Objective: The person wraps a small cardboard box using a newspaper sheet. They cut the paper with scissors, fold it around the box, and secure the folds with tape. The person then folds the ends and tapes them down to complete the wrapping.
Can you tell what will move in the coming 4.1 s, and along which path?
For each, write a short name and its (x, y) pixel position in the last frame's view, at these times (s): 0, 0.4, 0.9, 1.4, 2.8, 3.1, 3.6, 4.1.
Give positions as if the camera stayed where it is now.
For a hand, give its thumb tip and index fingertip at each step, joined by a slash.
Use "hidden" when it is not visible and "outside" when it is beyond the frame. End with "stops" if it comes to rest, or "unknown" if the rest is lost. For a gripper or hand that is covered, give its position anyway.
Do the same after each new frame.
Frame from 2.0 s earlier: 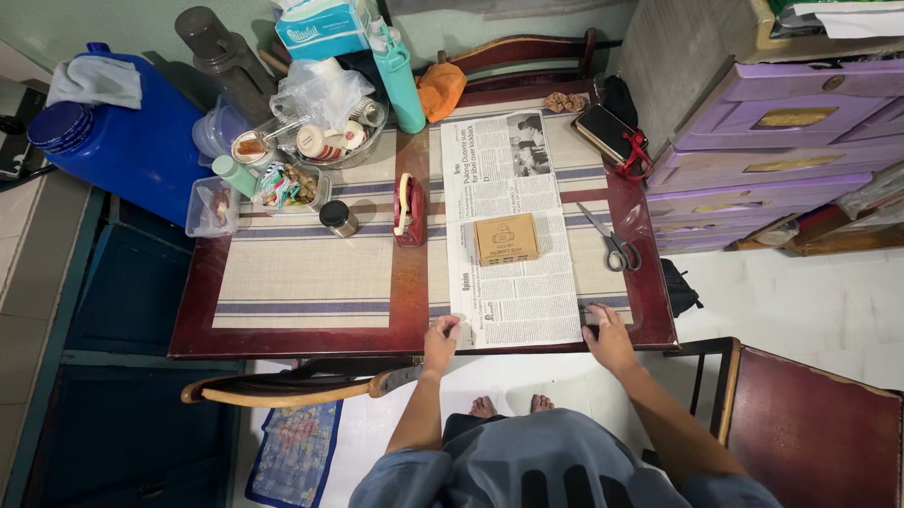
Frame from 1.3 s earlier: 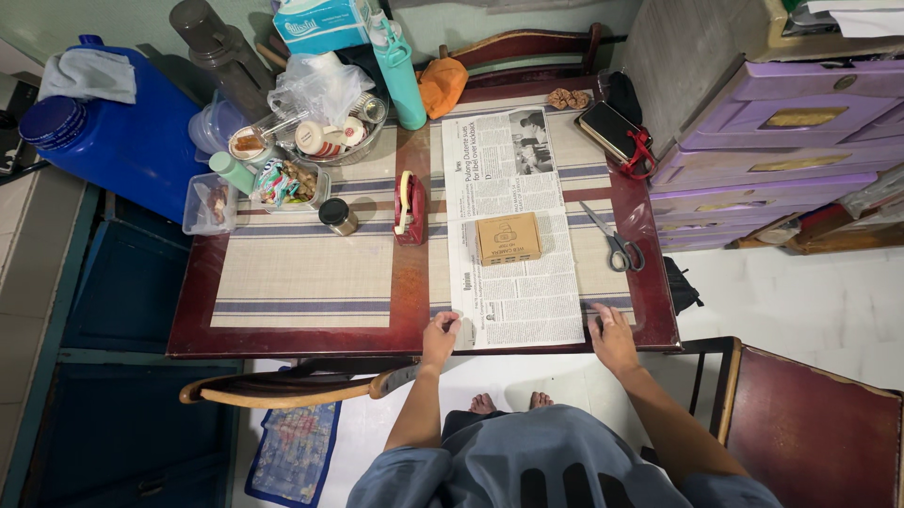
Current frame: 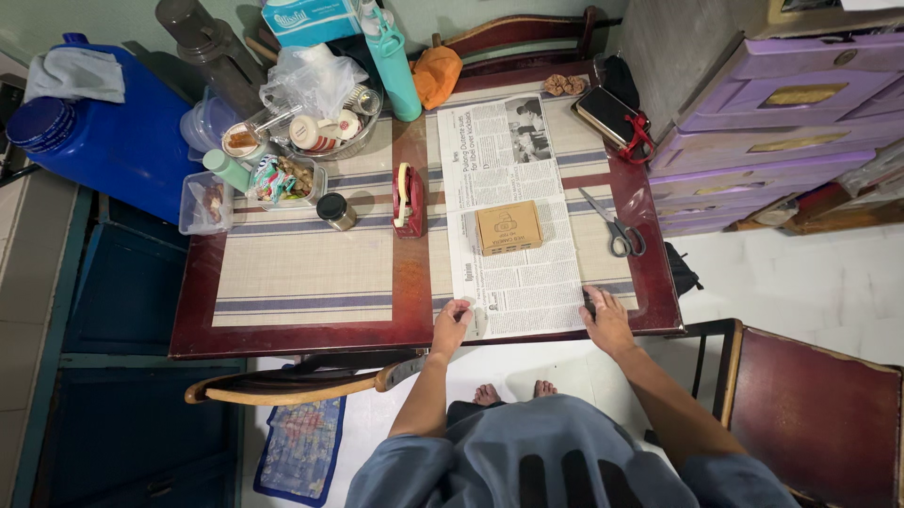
small brown cardboard box: (508, 227) (508, 227) (508, 227) (510, 227) (516, 254) stops
gray-handled scissors: (616, 227) (616, 227) (616, 227) (616, 227) (622, 213) (628, 195) (612, 184) (601, 187)
left hand: (470, 312)/(468, 305) (478, 287)/(472, 279) (491, 244)/(475, 238) (486, 260)/(476, 243) (466, 211)/(455, 212) (461, 211)/(454, 209) (495, 200)/(480, 184) (466, 212)/(454, 212)
right hand: (581, 310)/(588, 286) (583, 304)/(592, 281) (557, 273)/(569, 248) (542, 264)/(544, 239) (634, 240)/(646, 238) (631, 222)/(648, 215) (620, 213)/(634, 209) (614, 215)/(620, 213)

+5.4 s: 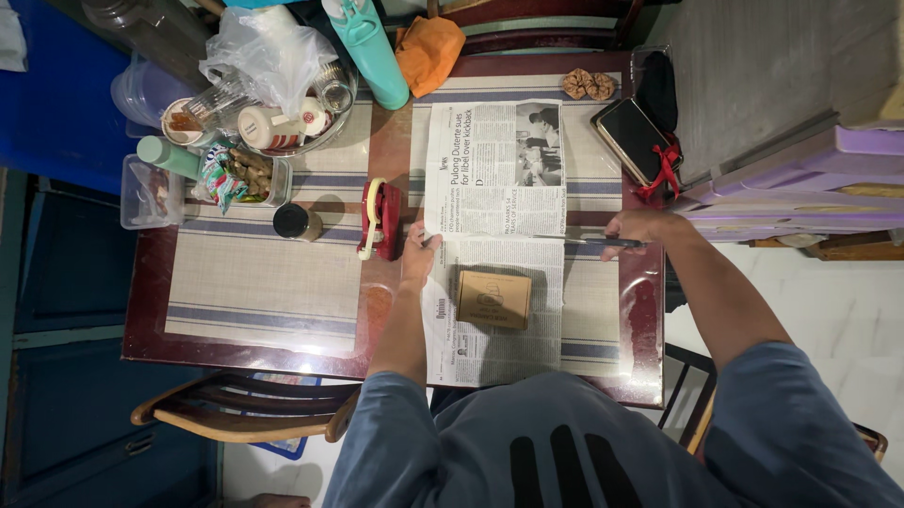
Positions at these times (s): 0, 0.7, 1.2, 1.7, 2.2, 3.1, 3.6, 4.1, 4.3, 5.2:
gray-handled scissors: (590, 241) (581, 241) (577, 239) (574, 238) (562, 236) (538, 235) (530, 236) (522, 236) (517, 236) (505, 235)
right hand: (604, 261)/(614, 252) (598, 261)/(610, 253) (592, 260)/(603, 252) (587, 259)/(599, 250) (577, 258)/(589, 250) (558, 256)/(568, 249) (547, 256)/(556, 249) (539, 256)/(550, 250) (534, 256)/(544, 250) (522, 256)/(534, 248)

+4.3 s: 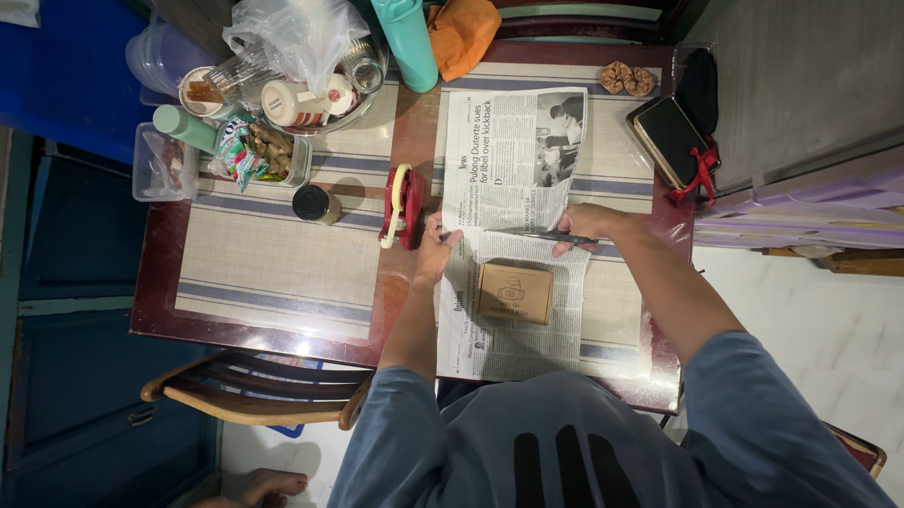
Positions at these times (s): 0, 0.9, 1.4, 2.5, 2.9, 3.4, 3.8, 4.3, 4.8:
gray-handled scissors: (544, 236) (530, 234) (521, 235) (508, 235) (506, 235) (501, 233) (504, 240) (635, 246) (652, 273)
newspaper sheet: (511, 243) (511, 247) (511, 249) (509, 254) (511, 257) (510, 258) (511, 305) (517, 318) (517, 318)
left hand: (461, 234)/(450, 213) (464, 237)/(446, 212) (465, 236)/(445, 213) (471, 236)/(457, 213) (473, 237)/(460, 212) (475, 238)/(462, 213) (472, 239)/(457, 211) (457, 198)/(449, 201) (474, 200)/(477, 189)
right hand: (559, 257)/(568, 251) (545, 256)/(558, 248) (536, 256)/(549, 249) (526, 255)/(541, 247) (526, 255)/(542, 246) (522, 257)/(537, 246) (533, 266)/(540, 250) (633, 270)/(655, 263) (529, 243)/(545, 187)

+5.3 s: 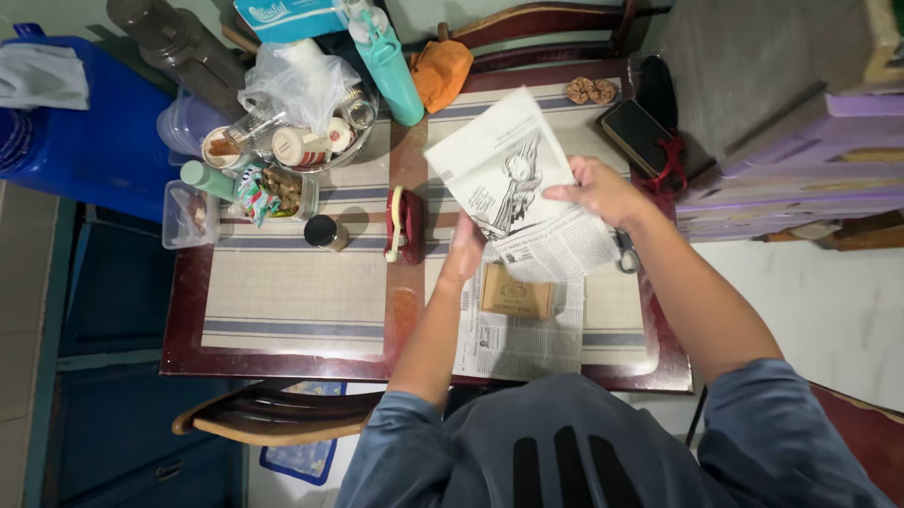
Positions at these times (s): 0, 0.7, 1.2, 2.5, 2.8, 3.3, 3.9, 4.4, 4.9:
small brown cardboard box: (516, 294) (516, 294) (516, 294) (516, 294) (516, 294) (516, 294) (499, 283) (507, 270) (507, 268)
newspaper sheet: (516, 316) (516, 316) (516, 316) (516, 316) (516, 316) (516, 316) (501, 301) (511, 278) (508, 278)
newspaper piece with photo and cartoon: (520, 186) (533, 246) (555, 264) hidden hidden hidden hidden hidden hidden
left hand: (465, 209)/(483, 190) (523, 258)/(485, 202) (522, 257)/(519, 247) (396, 330)/(397, 331) (424, 323)/(425, 324) (456, 317)/(448, 307) (480, 344)/(467, 293) (476, 305)/(464, 259) (464, 326)/(458, 296)
right hand: (546, 193)/(539, 181) (566, 268)/(578, 207) (579, 273)/(578, 258) (825, 119)/(886, 86) (760, 169)/(841, 121) (530, 347)/(542, 260) (522, 316)/(528, 250) (527, 303)/(541, 239) (530, 298)/(542, 240)

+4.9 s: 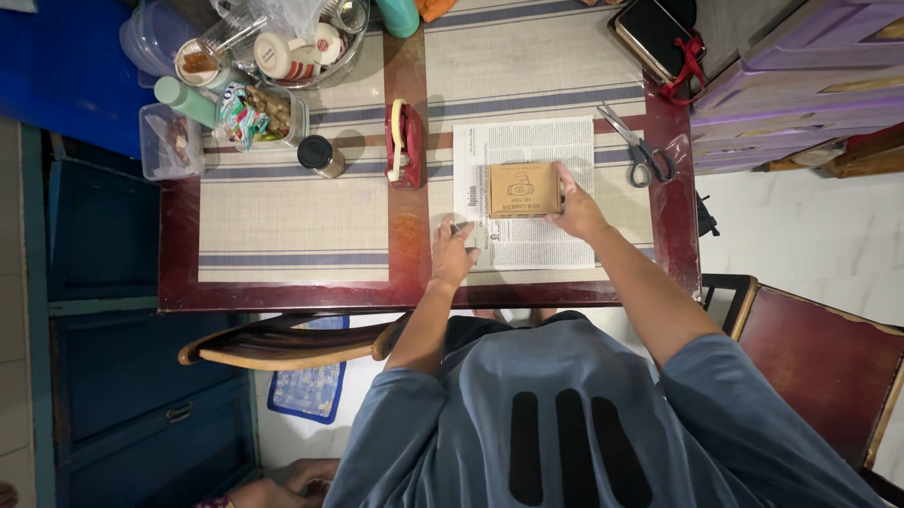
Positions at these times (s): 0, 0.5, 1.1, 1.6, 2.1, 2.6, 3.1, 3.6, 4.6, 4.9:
newspaper sheet: (524, 200) (523, 199) (524, 195) (521, 186) (517, 171) stops
left hand: (477, 255)/(471, 225) (493, 288)/(497, 259) (491, 273)/(492, 265) (495, 260)/(489, 239) (495, 218)/(482, 184) (489, 214)/(485, 172) (489, 214)/(484, 172) (493, 213)/(489, 171) stops
right hand: (546, 221)/(560, 158) (540, 226)/(556, 157) (547, 263)/(550, 232) (562, 241)/(561, 236) (559, 197)/(562, 192) (558, 192)/(562, 190) (552, 201)/(547, 162) (553, 197)/(547, 170) (550, 193)/(548, 173) (542, 213)/(550, 182)

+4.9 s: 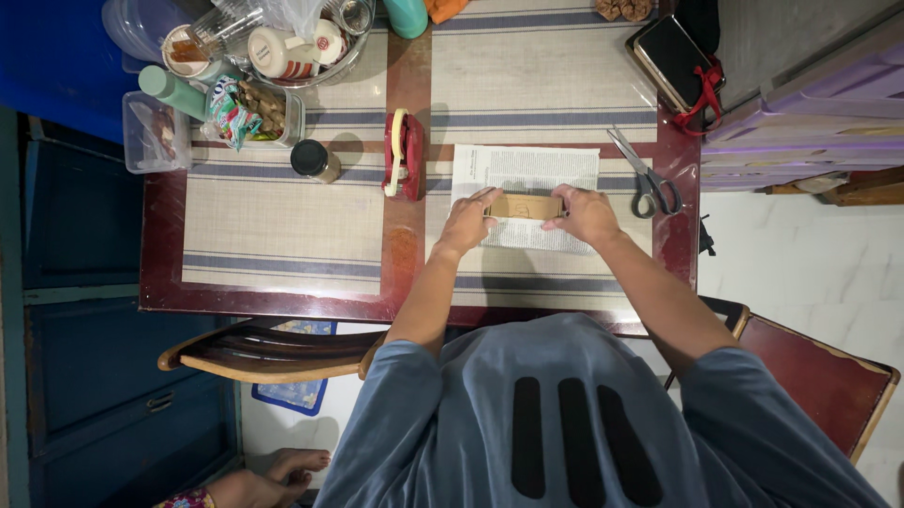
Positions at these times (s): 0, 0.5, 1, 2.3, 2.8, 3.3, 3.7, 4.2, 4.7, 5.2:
newspaper sheet: (525, 195) (523, 195) (522, 190) (507, 196) (507, 195) (509, 192) (513, 195) (518, 199) stops
small strip of masking tape: hidden hidden hidden (389, 193) (388, 193) (399, 204) (413, 219) (527, 218) (518, 222) (518, 222)
left hand: (495, 223)/(499, 190) (528, 276)/(530, 236) (523, 281)/(524, 240) (518, 284)/(514, 237) (517, 286)/(514, 237) (515, 281)/(514, 237) (517, 281)/(519, 239) (522, 291)/(529, 240) stops
right hand: (544, 234)/(555, 201) (544, 229)/(555, 197) (463, 197)/(469, 193) (387, 201)/(390, 205) (386, 200)/(391, 205) (396, 203)/(400, 206) (422, 224)/(419, 221) (534, 224)/(532, 216) (524, 220)/(525, 209) (522, 219)/(525, 206)

